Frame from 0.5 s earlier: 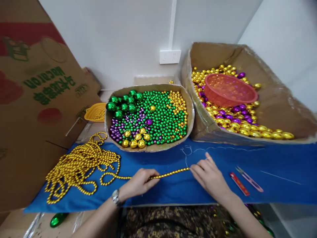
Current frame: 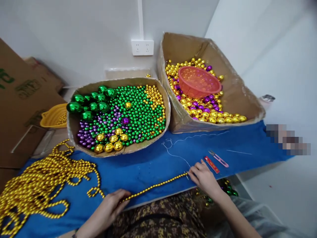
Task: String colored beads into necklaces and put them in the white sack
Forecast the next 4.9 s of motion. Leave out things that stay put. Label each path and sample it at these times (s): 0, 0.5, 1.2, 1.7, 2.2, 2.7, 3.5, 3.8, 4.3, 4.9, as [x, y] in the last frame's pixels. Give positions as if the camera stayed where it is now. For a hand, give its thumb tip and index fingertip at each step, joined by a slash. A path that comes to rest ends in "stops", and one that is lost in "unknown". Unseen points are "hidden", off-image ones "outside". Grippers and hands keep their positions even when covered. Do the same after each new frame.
long gold bead strand: [45, 182] [44, 187] [48, 184] [41, 187] [35, 188] [67, 163] [34, 188] [32, 189] [34, 185] [128, 162]
short gold bead strand with thread: hidden hidden hidden hidden [170, 151] [209, 138] [209, 138] [209, 138] [209, 138] [213, 137]
pink thread snips: [219, 159] [219, 159] [219, 159] [219, 159] [219, 159] [219, 159] [172, 159] [165, 156] [168, 152] [185, 158]
left hand: [129, 200]/[133, 197] [126, 197]/[128, 197] [121, 198]/[125, 199] [124, 165]/[126, 164] [126, 167]/[125, 171] [113, 162]/[112, 161] [116, 163]/[117, 166] [115, 164]/[115, 166] [114, 165]/[115, 166] [157, 159]/[161, 158]
right hand: [189, 170]/[190, 174] [189, 173]/[190, 176] [189, 175]/[189, 175] [185, 143]/[185, 146] [146, 165]/[147, 160] [224, 142]/[225, 137] [172, 160]/[169, 154] [167, 156]/[164, 153] [169, 153]/[167, 150] [191, 157]/[187, 158]

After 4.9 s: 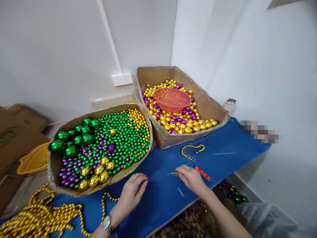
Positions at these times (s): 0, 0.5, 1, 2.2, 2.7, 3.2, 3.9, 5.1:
short gold bead strand with thread: [192, 147] [194, 149] [198, 149] [200, 151] [206, 155] [184, 159] [157, 165] [156, 163]
pink thread snips: [175, 174] [267, 191] [253, 206] [263, 205] [243, 185] [215, 165] [206, 167] [206, 167]
long beading needle: [225, 153] [225, 153] [225, 153] [225, 153] [225, 153] [225, 153] [225, 153] [161, 175]
left hand: [146, 182]/[150, 180] [218, 182]/[217, 187] [231, 186]/[230, 190] [233, 189]/[234, 193] [200, 150]/[200, 152] unknown
right hand: [179, 172]/[176, 174] [260, 192]/[254, 186] [249, 211]/[241, 200] [247, 203]/[243, 196] [229, 183]/[229, 177] [212, 157]/[213, 154] [218, 146]/[219, 155] [166, 177]/[161, 177]

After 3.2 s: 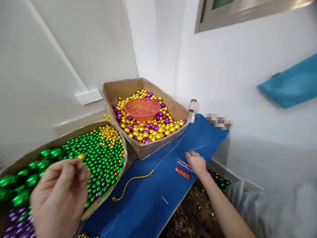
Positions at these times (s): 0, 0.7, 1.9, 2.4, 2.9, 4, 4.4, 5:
short gold bead strand with thread: [156, 168] [132, 182] [131, 181] [131, 181] [129, 182] stops
pink thread snips: [185, 165] [165, 172] stops
long beading needle: [198, 147] [198, 147] [140, 192] [140, 194] [140, 200] [141, 193] stops
right hand: [186, 157]/[187, 153] [189, 144]/[192, 153] [139, 193]/[135, 195] [138, 195]/[134, 197] [134, 202]/[131, 199] [138, 196]/[132, 194] stops

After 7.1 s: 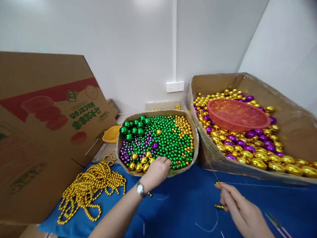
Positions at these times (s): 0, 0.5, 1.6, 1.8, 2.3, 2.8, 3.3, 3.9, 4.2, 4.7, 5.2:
long beading needle: [217, 177] [190, 184] [190, 186] [189, 186] [189, 185] [188, 188] [188, 188] [188, 191] [189, 194] [189, 189] [187, 189]
small green bead: hidden [172, 163] [195, 191] [194, 191] [195, 191] [193, 194] [193, 193] [193, 194] stops
large gold bead: hidden hidden hidden [163, 158] [167, 163] [169, 166] [171, 169] [178, 181] [184, 190] [188, 187] [186, 188]
left hand: [171, 168]/[172, 172] [172, 161]/[174, 160] [158, 163]/[158, 161] [164, 157]/[166, 154] [165, 159]/[168, 158] [164, 159]/[168, 160] [167, 164]/[170, 163] [178, 181]/[178, 174] [184, 190]/[185, 179] [152, 156]/[153, 158] [152, 158]/[154, 158]
right hand: [223, 192]/[215, 188] [205, 201]/[198, 194] [203, 201]/[196, 193] [202, 201]/[195, 193] [204, 202]/[195, 194] [203, 204]/[194, 196] [203, 203]/[195, 195] [203, 205]/[195, 196] [199, 203]/[190, 196] [202, 204]/[195, 197] [200, 204]/[194, 198]

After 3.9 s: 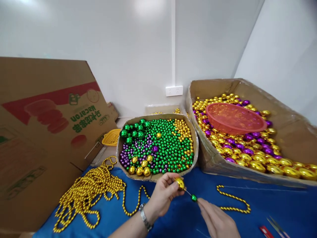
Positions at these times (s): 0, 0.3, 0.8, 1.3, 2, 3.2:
long beading needle: [189, 194] [190, 198] [189, 192] [188, 192] [185, 193] [191, 206]
small green bead: [194, 198] [192, 200] [195, 199] [194, 199] [191, 199] [189, 206]
large gold bead: [179, 184] [185, 193] [188, 190] [187, 191] [184, 191] [183, 201]
left hand: [179, 183]/[179, 177] [185, 193]/[185, 182] [152, 159]/[153, 161] [152, 161]/[155, 161] [158, 162]/[159, 163] [177, 191]/[176, 190]
right hand: [204, 208]/[196, 199] [200, 207]/[191, 199] [203, 208]/[196, 201] [201, 208]/[195, 201] [199, 209]/[192, 202] [197, 210]/[192, 205]

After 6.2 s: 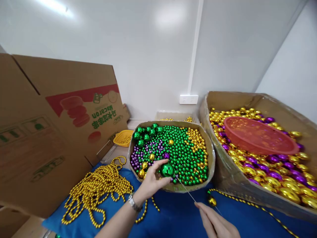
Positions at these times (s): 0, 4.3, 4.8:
left hand: [171, 178]/[169, 161] [196, 150]/[199, 151] [195, 151]/[198, 152]

